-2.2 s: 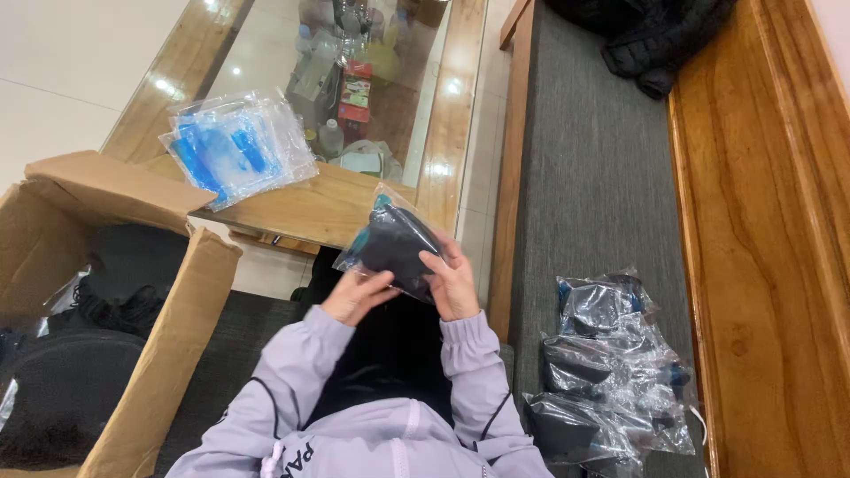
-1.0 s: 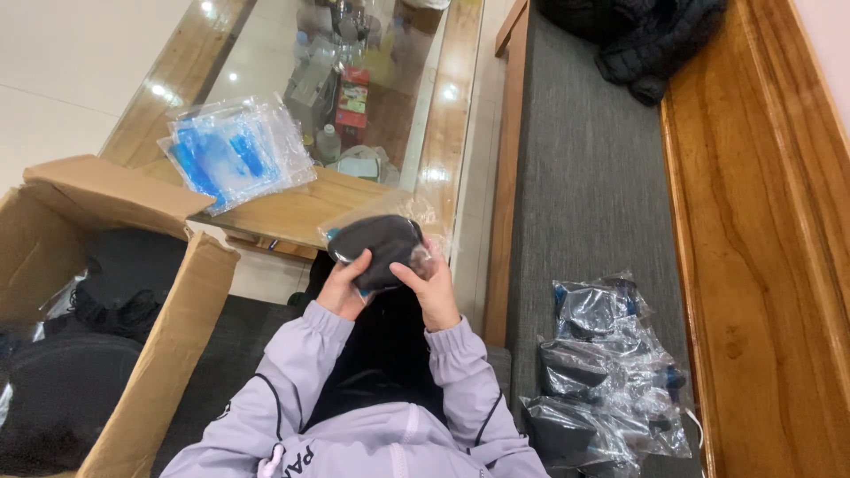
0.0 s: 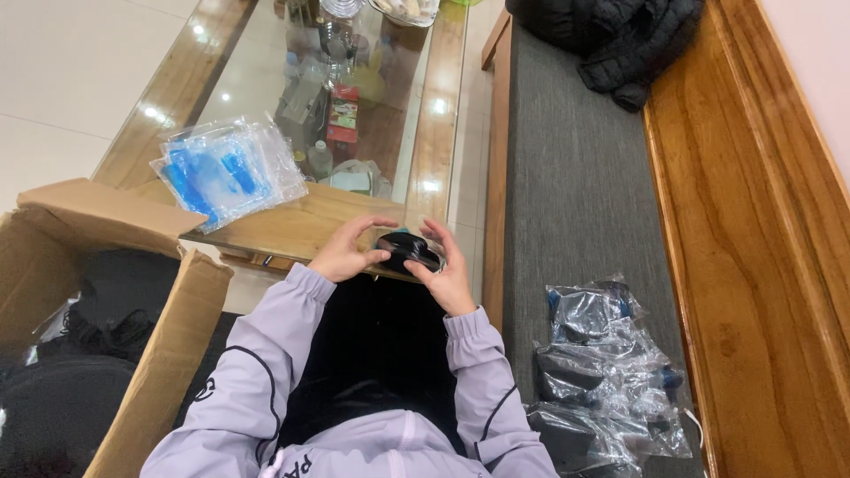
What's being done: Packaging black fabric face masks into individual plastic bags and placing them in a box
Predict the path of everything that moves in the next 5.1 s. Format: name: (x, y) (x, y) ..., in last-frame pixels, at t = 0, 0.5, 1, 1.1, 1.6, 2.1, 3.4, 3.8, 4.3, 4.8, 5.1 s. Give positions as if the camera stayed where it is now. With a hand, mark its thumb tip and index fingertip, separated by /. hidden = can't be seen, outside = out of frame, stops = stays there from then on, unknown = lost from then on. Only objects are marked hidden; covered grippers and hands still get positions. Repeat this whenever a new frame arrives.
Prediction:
black masks in clear plastic bag: (406, 250) (413, 253) (516, 332) (529, 357) (535, 414) (533, 402) stops
stack of black fabric masks: (56, 412) hidden hidden hidden hidden hidden (88, 388) (86, 393) outside (347, 264) (374, 243)
left hand: (390, 258)/(395, 222) (388, 263)/(377, 220) (357, 295)/(360, 284) (358, 296)/(360, 285) (355, 299)/(358, 289) (361, 300)/(364, 289) (91, 379)/(72, 332) (87, 385)/(64, 345) outside (363, 273)/(367, 247) (383, 257)/(389, 220)
right hand: (403, 265)/(427, 218) (411, 259)/(430, 231) (522, 332)/(549, 326) (532, 358)/(558, 354) (536, 415)/(559, 419) (543, 382)/(593, 374) (398, 337)/(392, 330) (399, 338)/(393, 329) (398, 340)/(391, 332) (363, 286)/(383, 235) (386, 259)/(394, 236)

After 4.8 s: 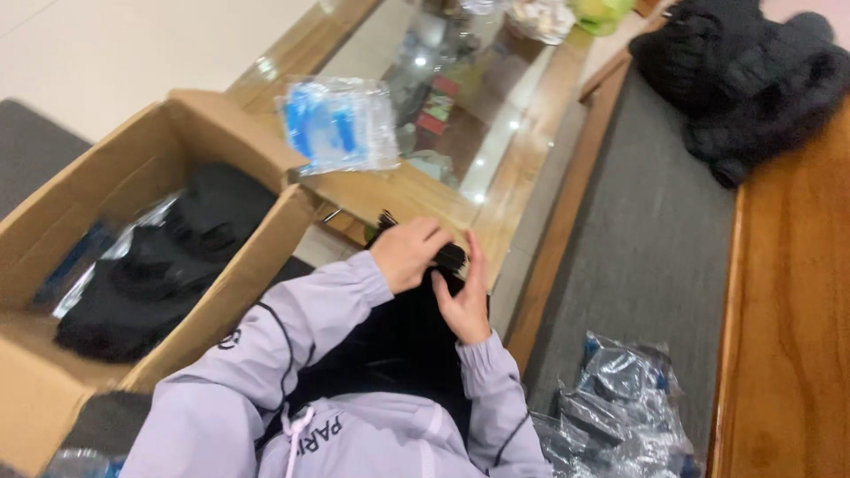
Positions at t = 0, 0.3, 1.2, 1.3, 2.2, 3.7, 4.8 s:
stack of black fabric masks: (425, 248) (449, 236) (462, 236) (453, 242) (412, 245) (396, 252) (398, 249)
left hand: (435, 261)/(448, 238) (454, 252)/(475, 219) (441, 280)/(437, 267) (447, 287)/(433, 268) (423, 261)/(413, 242) (408, 270)/(404, 257) (411, 263)/(404, 249)
right hand: (433, 274)/(470, 231) (453, 255)/(469, 236) (464, 254)/(481, 244) (455, 255)/(474, 243) (438, 272)/(456, 246) (480, 256)/(482, 259) (477, 261)/(485, 250)

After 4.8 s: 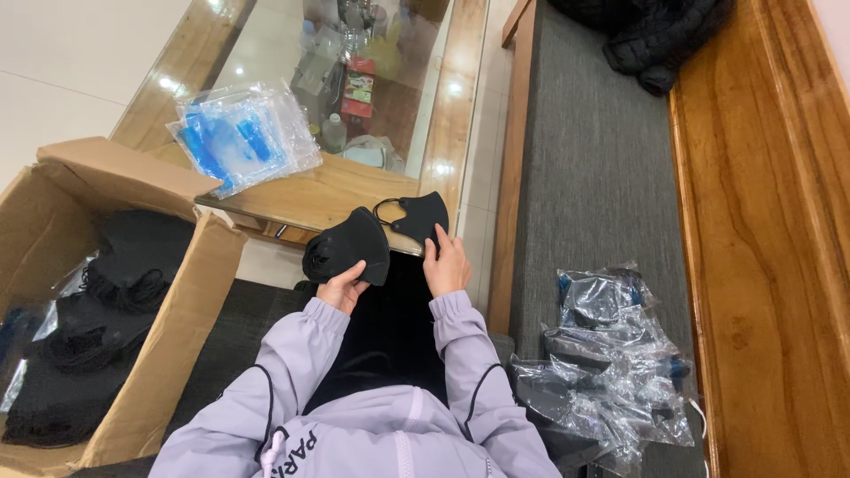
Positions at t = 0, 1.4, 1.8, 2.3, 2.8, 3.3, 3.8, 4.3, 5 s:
right hand: (430, 239)/(436, 226) (385, 261)/(396, 230) (383, 263)/(394, 238) (386, 262)/(390, 240) (387, 264)/(394, 236) (384, 267)/(393, 252) (384, 265)/(385, 262) (384, 262)/(384, 252) (397, 254)/(397, 246)

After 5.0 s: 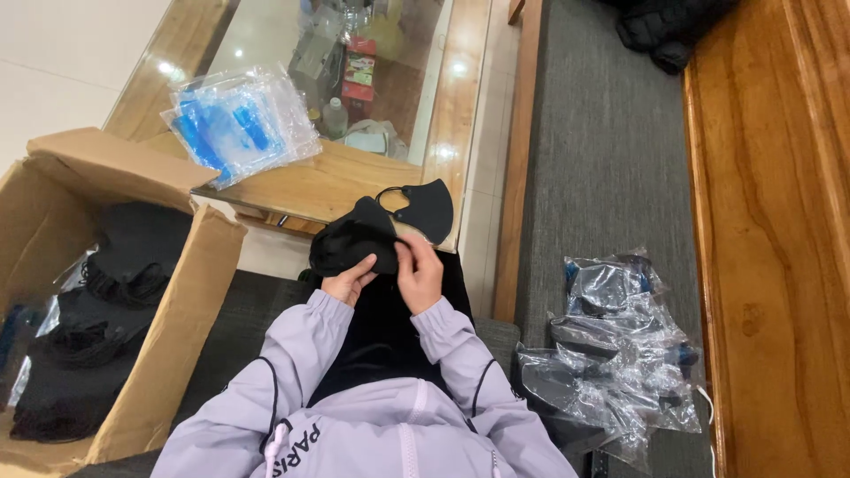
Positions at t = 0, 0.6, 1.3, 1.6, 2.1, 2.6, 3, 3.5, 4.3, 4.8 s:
black fabric face mask: (375, 220) (425, 207) (424, 204) (429, 209) (429, 209) (429, 209) (429, 209) (429, 209) hidden hidden
black fabric face mask: hidden hidden hidden hidden hidden hidden (376, 225) (372, 222) (428, 205) (427, 204)
right hand: (400, 242)/(400, 234) (438, 223)/(446, 220) (435, 223)/(445, 214) (410, 234)/(418, 221) (387, 250)/(398, 223) (394, 248)/(397, 228) (381, 255)/(384, 247) (389, 250)/(387, 243) (439, 223)/(446, 220) (431, 224)/(443, 211)

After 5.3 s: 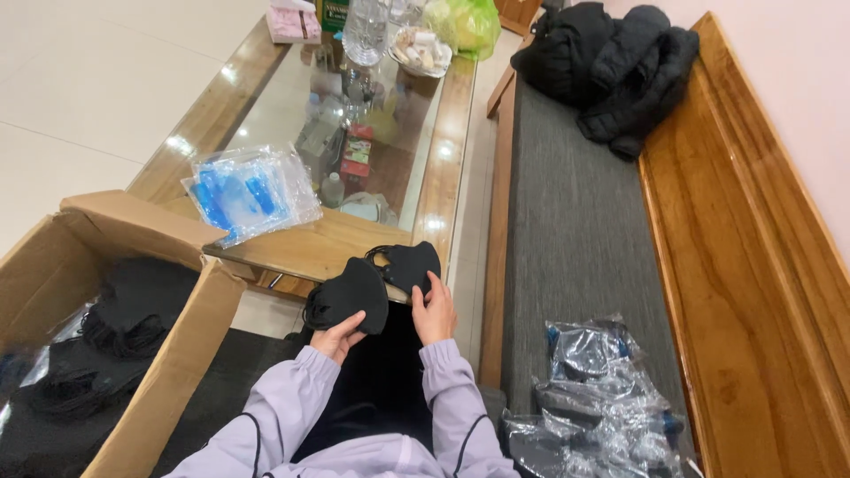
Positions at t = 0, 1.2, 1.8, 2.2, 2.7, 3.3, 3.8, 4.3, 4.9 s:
black fabric face mask: hidden (367, 286) (369, 280) (415, 264) stops
left hand: (365, 316)/(353, 299) (369, 315)/(349, 300) (361, 313)/(348, 300) (357, 311)/(351, 302) (359, 311)/(352, 298) (361, 313)/(348, 295) (367, 315)/(355, 298) (382, 326)/(366, 307) (379, 325)/(360, 307)
right hand: (416, 287)/(427, 273) (365, 312)/(364, 305) (390, 292)/(394, 286) (422, 282)/(426, 282) (423, 284)/(440, 275) (423, 284)/(433, 277) (375, 306)/(392, 276) (385, 298)/(395, 272) (381, 300)/(380, 295)

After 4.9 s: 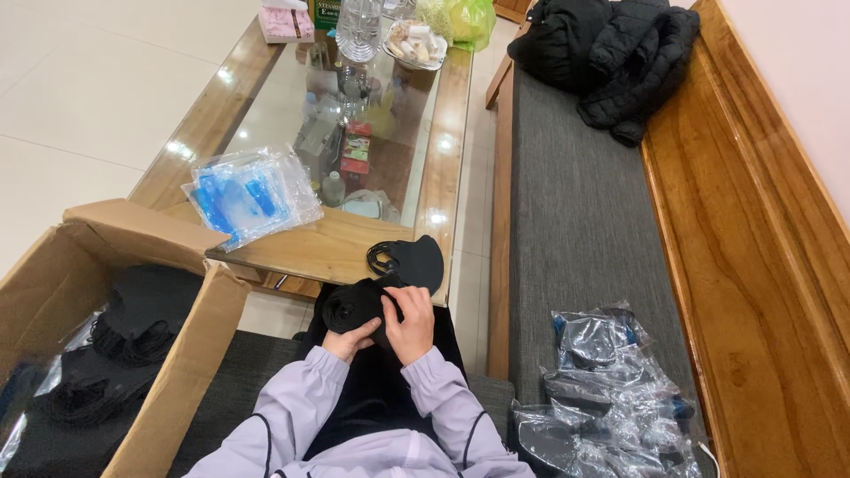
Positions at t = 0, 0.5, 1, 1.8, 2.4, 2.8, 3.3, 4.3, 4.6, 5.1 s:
stack of black fabric masks: (357, 309) (340, 303) (344, 297) (348, 298) (350, 299) (353, 300) (357, 306) (351, 309) (339, 302) (343, 301)
black fabric face mask: hidden (371, 279) (414, 254) (415, 262) stops
left hand: (384, 322)/(365, 304) (372, 310)/(350, 296) (360, 310)/(348, 296) (364, 312)/(354, 299) (365, 310)/(355, 299) (368, 311)/(357, 297) (374, 314)/(358, 300) (379, 317)/(358, 303) (367, 307)/(348, 296) (369, 313)/(353, 296)
right hand: (385, 296)/(383, 291) (379, 305)/(378, 297) (420, 278)/(423, 275) (423, 281)/(436, 266) (424, 278)/(434, 263) (375, 296)/(394, 267) (380, 301)/(393, 269) (379, 298)/(382, 292) (372, 308)/(372, 300) (379, 300)/(383, 294)

